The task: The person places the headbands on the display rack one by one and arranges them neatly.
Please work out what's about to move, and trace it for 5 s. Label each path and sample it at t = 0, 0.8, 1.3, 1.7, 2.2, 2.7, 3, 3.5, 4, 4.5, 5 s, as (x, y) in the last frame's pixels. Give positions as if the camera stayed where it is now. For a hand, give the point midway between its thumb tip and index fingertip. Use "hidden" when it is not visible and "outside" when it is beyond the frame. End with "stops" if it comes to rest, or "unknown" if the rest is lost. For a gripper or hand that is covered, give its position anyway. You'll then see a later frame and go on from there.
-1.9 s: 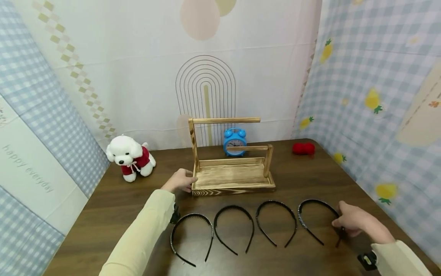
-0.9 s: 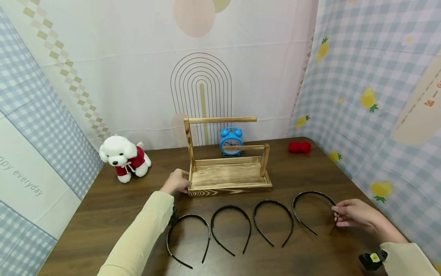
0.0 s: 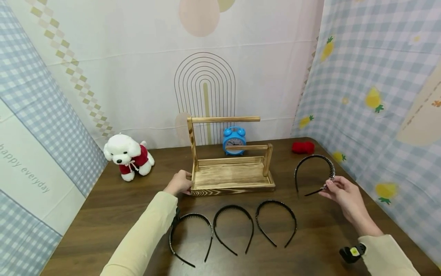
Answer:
black headband with blue beads: (315, 173) (310, 154) (303, 147) (301, 143) (292, 134) (283, 130) (279, 127) (269, 124) (262, 125) (255, 126) (249, 127)
right hand: (326, 181) (319, 167) (313, 160) (310, 155) (301, 146) (292, 141) (287, 138) (277, 135) (269, 134) (262, 135) (255, 135)

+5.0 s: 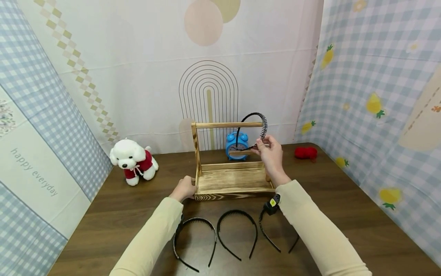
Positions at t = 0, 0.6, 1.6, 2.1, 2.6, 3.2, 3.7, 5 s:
black headband with blue beads: (252, 131) (243, 133) (230, 134) (218, 135) (209, 136) (205, 136) stops
right hand: (258, 139) (249, 141) (235, 142) (224, 144) (215, 146) (211, 150) (220, 154) (248, 164)

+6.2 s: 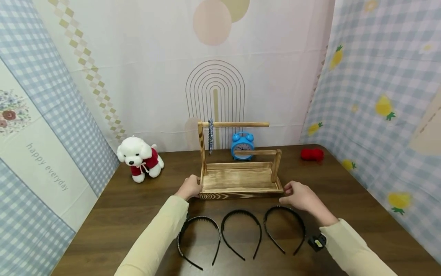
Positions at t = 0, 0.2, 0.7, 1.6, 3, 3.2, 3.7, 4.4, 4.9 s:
black toothed headband: (285, 228) (285, 228) (281, 225) (281, 213) (293, 169) (295, 165) (295, 158) (292, 143) (287, 136)
right hand: (283, 195) (290, 204) (301, 224) (299, 215) (307, 184) (306, 180) (304, 171) (299, 155) (293, 147)

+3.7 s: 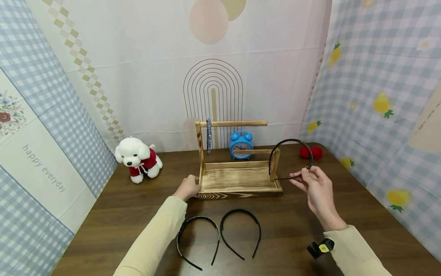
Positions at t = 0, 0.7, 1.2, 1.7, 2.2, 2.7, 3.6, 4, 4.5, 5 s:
black toothed headband: (291, 159) (287, 143) (281, 136) (277, 134) (270, 134) (262, 133) (246, 135) (236, 135) (225, 137) (218, 136)
right hand: (303, 170) (298, 154) (292, 146) (285, 142) (278, 140) (270, 139) (250, 139) (240, 141) (227, 143) (218, 146)

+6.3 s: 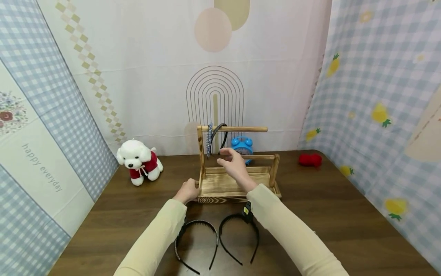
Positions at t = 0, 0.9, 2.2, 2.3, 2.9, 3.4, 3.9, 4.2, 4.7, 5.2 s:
black toothed headband: (239, 236) (239, 236) (243, 224) (244, 220) (241, 211) (240, 192) (239, 168) (237, 159) (231, 149) (228, 145)
right hand: (220, 155) (247, 204) (259, 223) (259, 221) (256, 215) (255, 200) (252, 178) (249, 170) (243, 160) (238, 155)

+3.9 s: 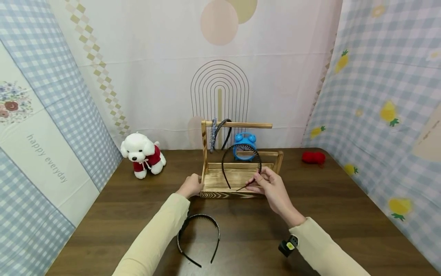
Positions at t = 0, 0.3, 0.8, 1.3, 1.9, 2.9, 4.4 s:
black toothed headband: (242, 165) (240, 155) (234, 145) (231, 141) (231, 141) (242, 153) (259, 157)
right hand: (255, 175) (252, 166) (246, 156) (242, 151) (242, 152) (251, 164) (262, 166)

